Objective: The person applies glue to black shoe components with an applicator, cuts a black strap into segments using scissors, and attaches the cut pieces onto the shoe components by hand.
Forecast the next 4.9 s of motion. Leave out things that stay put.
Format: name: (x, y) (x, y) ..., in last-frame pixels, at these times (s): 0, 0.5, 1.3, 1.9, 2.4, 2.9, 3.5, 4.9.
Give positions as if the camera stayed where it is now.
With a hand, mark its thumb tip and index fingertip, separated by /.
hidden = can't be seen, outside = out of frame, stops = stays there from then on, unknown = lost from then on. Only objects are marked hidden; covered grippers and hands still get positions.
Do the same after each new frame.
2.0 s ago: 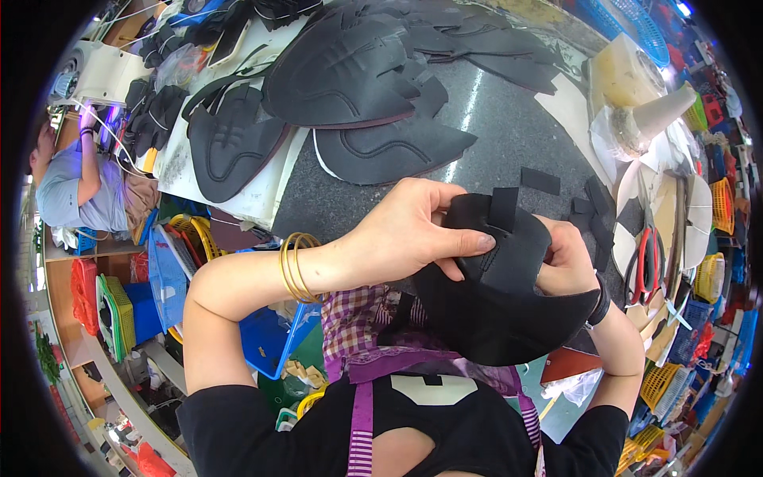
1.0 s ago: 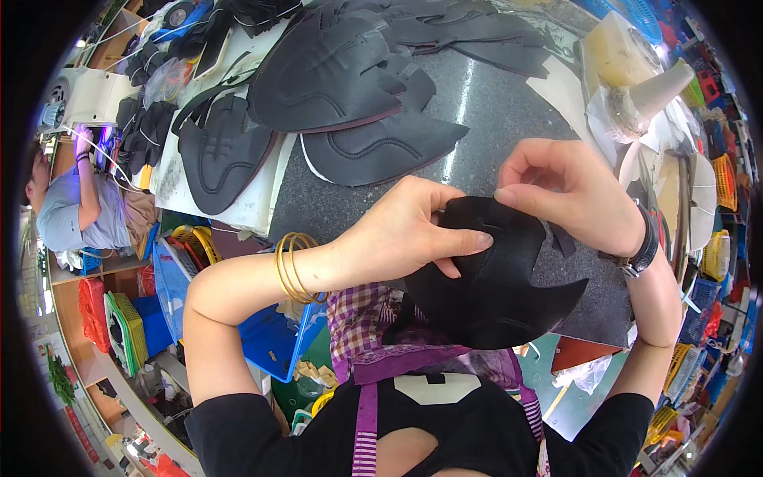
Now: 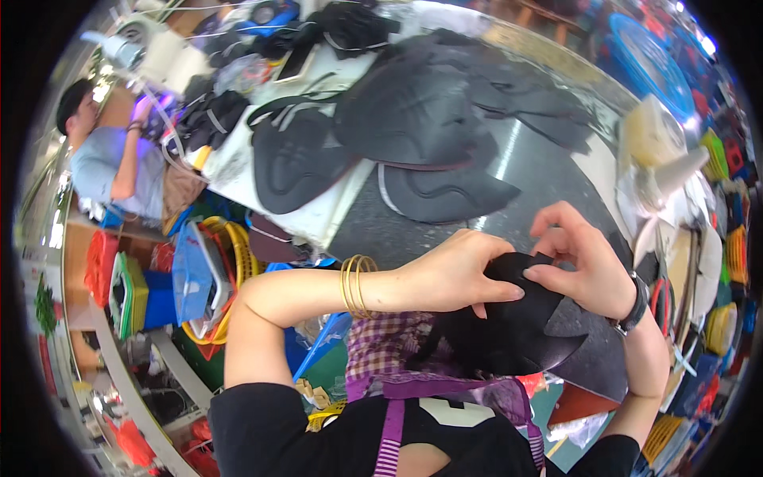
black shoe upper: (515, 316) (295, 157) stops
black shoe upper: (405, 116) (421, 118) (482, 288) (485, 287) (485, 287) (485, 287) (485, 287) (492, 293)
short black strap piece: (570, 231) (570, 231) (567, 226) (587, 202) (582, 213) (587, 223) (584, 211) (562, 248)
left hand: (519, 298)/(511, 279) (392, 100)/(391, 64) (508, 263)/(496, 241) (560, 200)/(562, 189) (549, 206)/(547, 209) (564, 218)/(560, 225) (557, 213)/(549, 209) (522, 251)/(520, 246)
right hand: (532, 281)/(533, 228) (568, 235)/(568, 233) (565, 239)/(569, 225) (577, 214)/(574, 215) (576, 213)/(575, 218) (573, 216)/(569, 221) (572, 212)/(573, 219) (543, 262)/(543, 248)

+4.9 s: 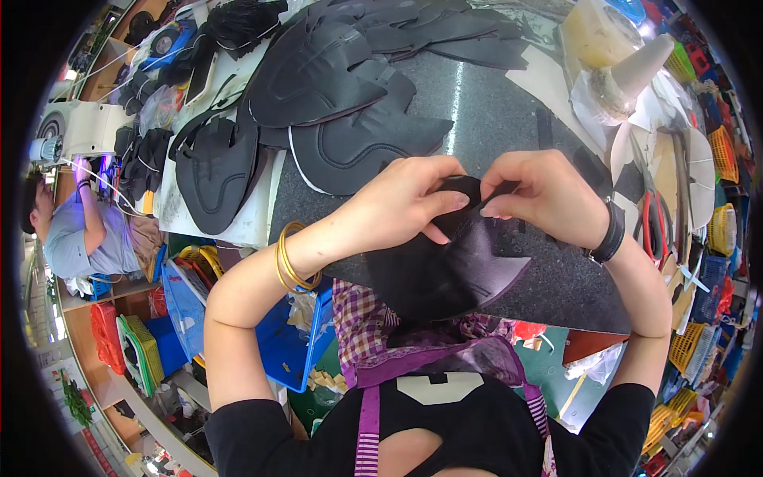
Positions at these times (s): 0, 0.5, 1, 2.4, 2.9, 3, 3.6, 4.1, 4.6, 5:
black shoe upper: (444, 256) (445, 264) (438, 271) (483, 272) (477, 276) (476, 279) (473, 282) (248, 175) (215, 179) (215, 179)
black shoe upper: (312, 78) (312, 78) (312, 78) (312, 78) (312, 78) (312, 78) (312, 78) (312, 78) (331, 83) (317, 94)
short black strap piece: (498, 193) (462, 200) (456, 221) (476, 184) (477, 193) (479, 196) (474, 202) hidden hidden hidden
left hand: (466, 201)/(466, 194) (449, 189)/(454, 194) (455, 213)/(469, 222) (465, 223)/(459, 221) (473, 232)/(469, 222) (469, 235)/(466, 224) (468, 240)/(460, 237) (229, 138)/(226, 118) (347, 65)/(339, 25) (319, 51)/(313, 22)
right hand: (495, 207)/(491, 191) (474, 210)/(481, 194) (480, 274)/(482, 222) (490, 241)/(480, 228) (480, 175)/(487, 171) (482, 174)/(488, 173) (478, 183)/(485, 184) (519, 151)/(511, 137) (549, 131)/(553, 120) (537, 137)/(545, 135)

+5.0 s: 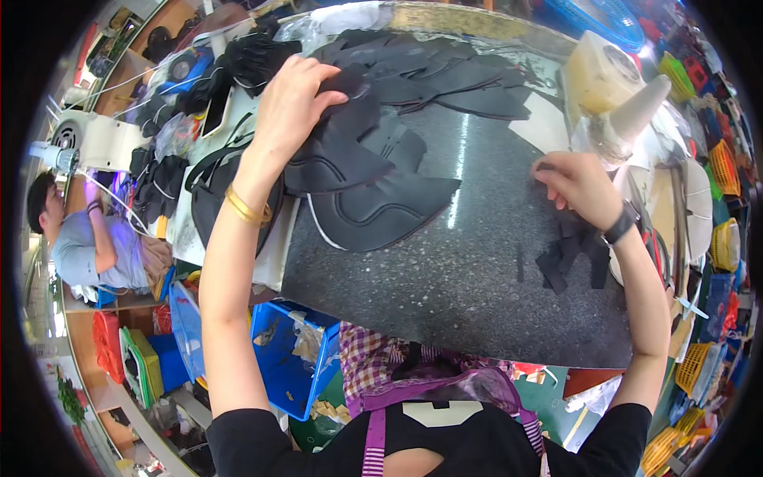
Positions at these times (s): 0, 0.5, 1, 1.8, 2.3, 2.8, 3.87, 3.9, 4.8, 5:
black shoe upper: (334, 143) (431, 291) (449, 301) (458, 308) (468, 342) (477, 306) (473, 317) stops
short black strap piece: (540, 174) (504, 243) (490, 238) (471, 266) (457, 286) (476, 239) (470, 255) (471, 256) (475, 263) (466, 247)
left hand: (337, 99)/(331, 70) (461, 243)/(454, 231) (468, 250)/(466, 244) (463, 246)/(479, 262) (471, 275)/(474, 298) (463, 284)/(471, 261) (463, 284)/(461, 285) (465, 283)/(460, 289) (459, 295)/(461, 277) (454, 280)/(457, 270)
right hand: (538, 186)/(546, 183) (520, 229)/(508, 224) (486, 249)/(487, 234) (486, 279)/(472, 258) (477, 295)/(475, 276) (492, 277)/(476, 259) (481, 236)/(488, 237) (481, 237)/(488, 239) (485, 244)/(496, 249) (492, 227)/(483, 234)

